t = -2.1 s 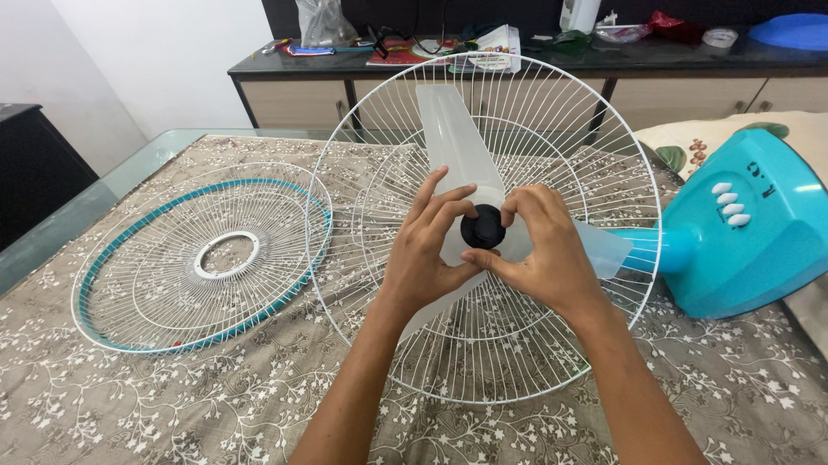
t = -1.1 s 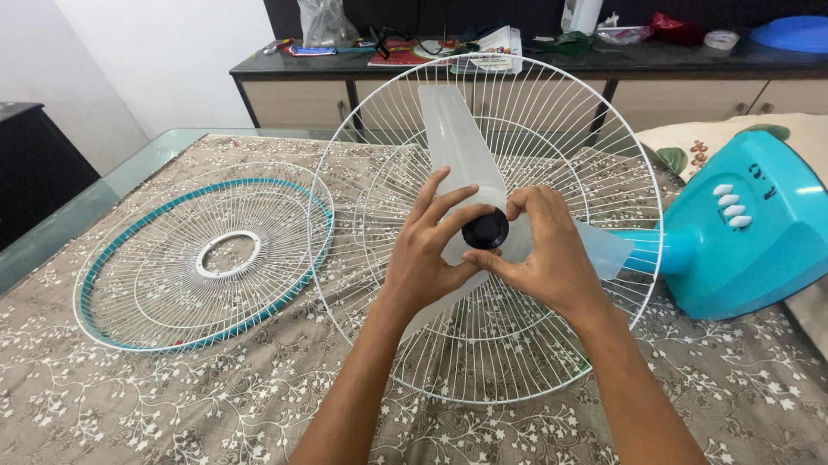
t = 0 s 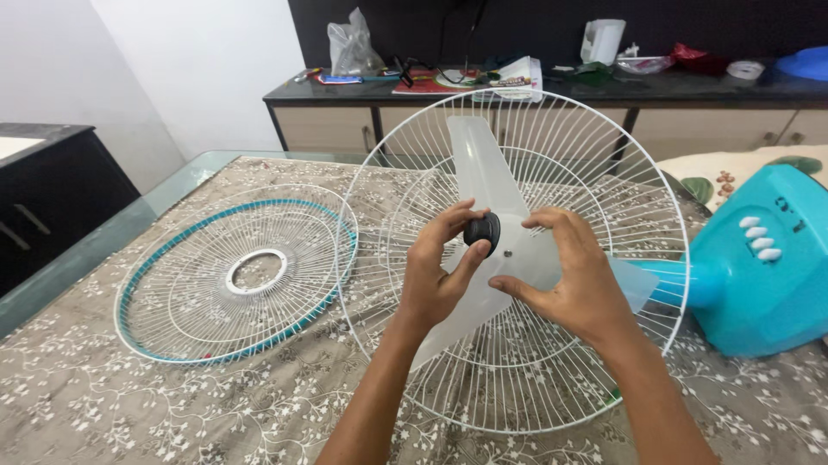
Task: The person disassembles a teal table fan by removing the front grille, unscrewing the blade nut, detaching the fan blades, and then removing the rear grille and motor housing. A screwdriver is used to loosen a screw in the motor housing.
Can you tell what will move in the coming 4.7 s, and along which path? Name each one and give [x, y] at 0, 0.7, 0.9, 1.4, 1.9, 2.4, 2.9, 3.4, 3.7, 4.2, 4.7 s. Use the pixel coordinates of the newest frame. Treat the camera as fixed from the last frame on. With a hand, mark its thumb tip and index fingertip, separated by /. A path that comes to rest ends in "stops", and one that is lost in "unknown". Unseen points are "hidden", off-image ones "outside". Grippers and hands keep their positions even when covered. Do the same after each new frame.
black round blade nut: [483, 232] [305, 238] [265, 266] [271, 306] stops
left hand: [487, 242]/[478, 213] [309, 250]/[287, 231] [265, 278]/[244, 263] [267, 307]/[255, 305] [294, 266]/[301, 288] [479, 356]/[435, 283] [425, 317]/[427, 276] [432, 316]/[429, 278] [457, 329]/[405, 275] [457, 320]/[416, 290] [455, 314]/[418, 300]
right hand: [490, 288]/[528, 226] [446, 299]/[467, 262] [425, 314]/[456, 264] [432, 331]/[455, 289] [466, 324]/[494, 283] [571, 310]/[617, 250] [584, 318]/[626, 272] [588, 318]/[623, 274] [586, 318]/[623, 274] [587, 318]/[621, 274] [564, 308]/[607, 264]

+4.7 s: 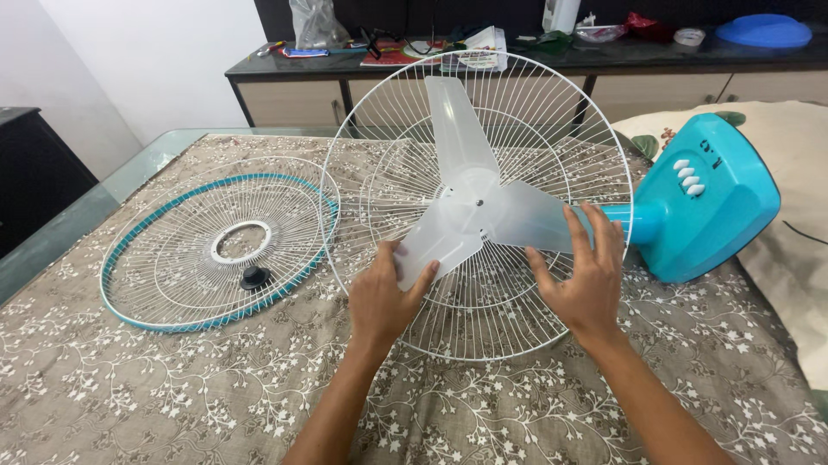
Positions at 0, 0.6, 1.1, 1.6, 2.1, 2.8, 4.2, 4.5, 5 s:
translucent white three-blade fan rotor: [476, 203] [476, 203] [479, 201] [479, 203] [481, 204] [375, 164] [230, 244] stops
left hand: [435, 264]/[400, 256] [437, 269]/[405, 266] [439, 270]/[404, 261] [438, 271]/[406, 264] [435, 270]/[407, 263] [339, 242]/[337, 252] [244, 270]/[235, 266] [250, 270]/[219, 268] [259, 269]/[196, 267]
right hand: [531, 251]/[566, 209] [480, 204]/[495, 203] [479, 204]/[501, 199] [489, 195]/[498, 199] [503, 190]/[505, 188] [531, 186]/[543, 166] [526, 273]/[538, 261] stops

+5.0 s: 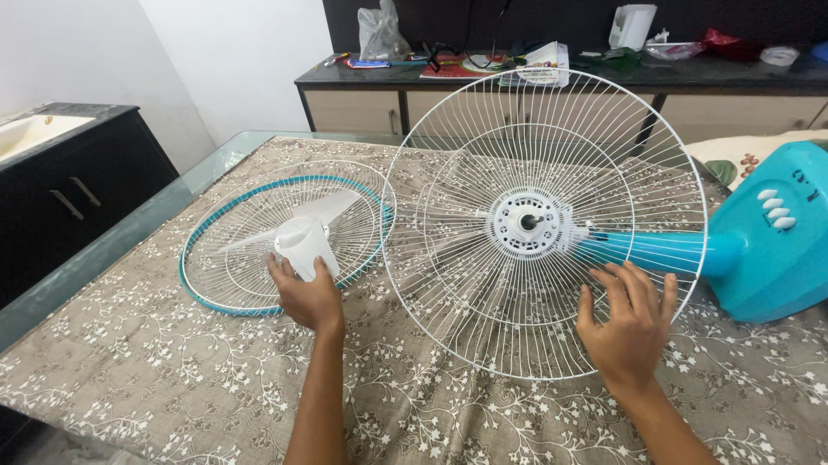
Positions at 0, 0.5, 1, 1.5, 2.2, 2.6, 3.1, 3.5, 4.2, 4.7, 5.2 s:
left hand: [319, 263]/[266, 255] [322, 251]/[292, 247] [345, 239]/[329, 233] [403, 246]/[399, 225] [415, 265]/[407, 221] [409, 270]/[408, 222] stops
right hand: [586, 289]/[596, 276] [584, 290]/[594, 277] [583, 290]/[594, 273] [524, 259]/[561, 221] [519, 247]/[534, 211] [519, 246]/[524, 208] [527, 246]/[518, 210] [536, 241]/[510, 219] [500, 228]/[533, 211] [517, 246]/[519, 211] [510, 248]/[552, 198]

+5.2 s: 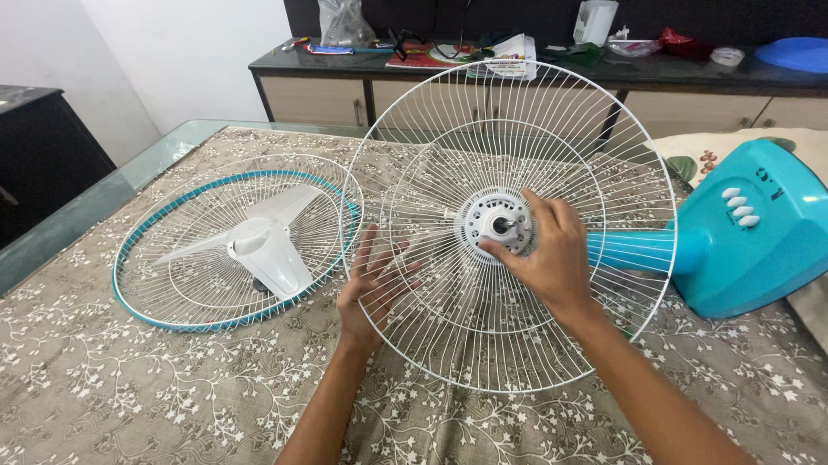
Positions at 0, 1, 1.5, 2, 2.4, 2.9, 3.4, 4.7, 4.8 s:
right hand: [482, 250]/[525, 197] [486, 250]/[503, 212] [477, 246]/[520, 204] [469, 228]/[509, 214] [473, 240]/[501, 207] [486, 254]/[490, 209] [474, 239]/[514, 219] [463, 247]/[510, 221] [458, 238]/[510, 218]

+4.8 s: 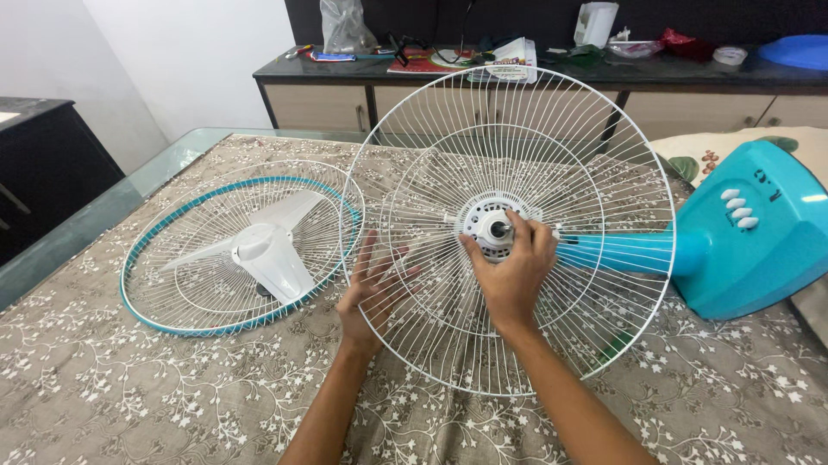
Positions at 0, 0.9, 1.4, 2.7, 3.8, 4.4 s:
right hand: [457, 241]/[508, 220] [491, 255]/[504, 191] [478, 257]/[504, 198] [499, 255]/[503, 191] [475, 249]/[499, 218] [495, 255]/[486, 210]

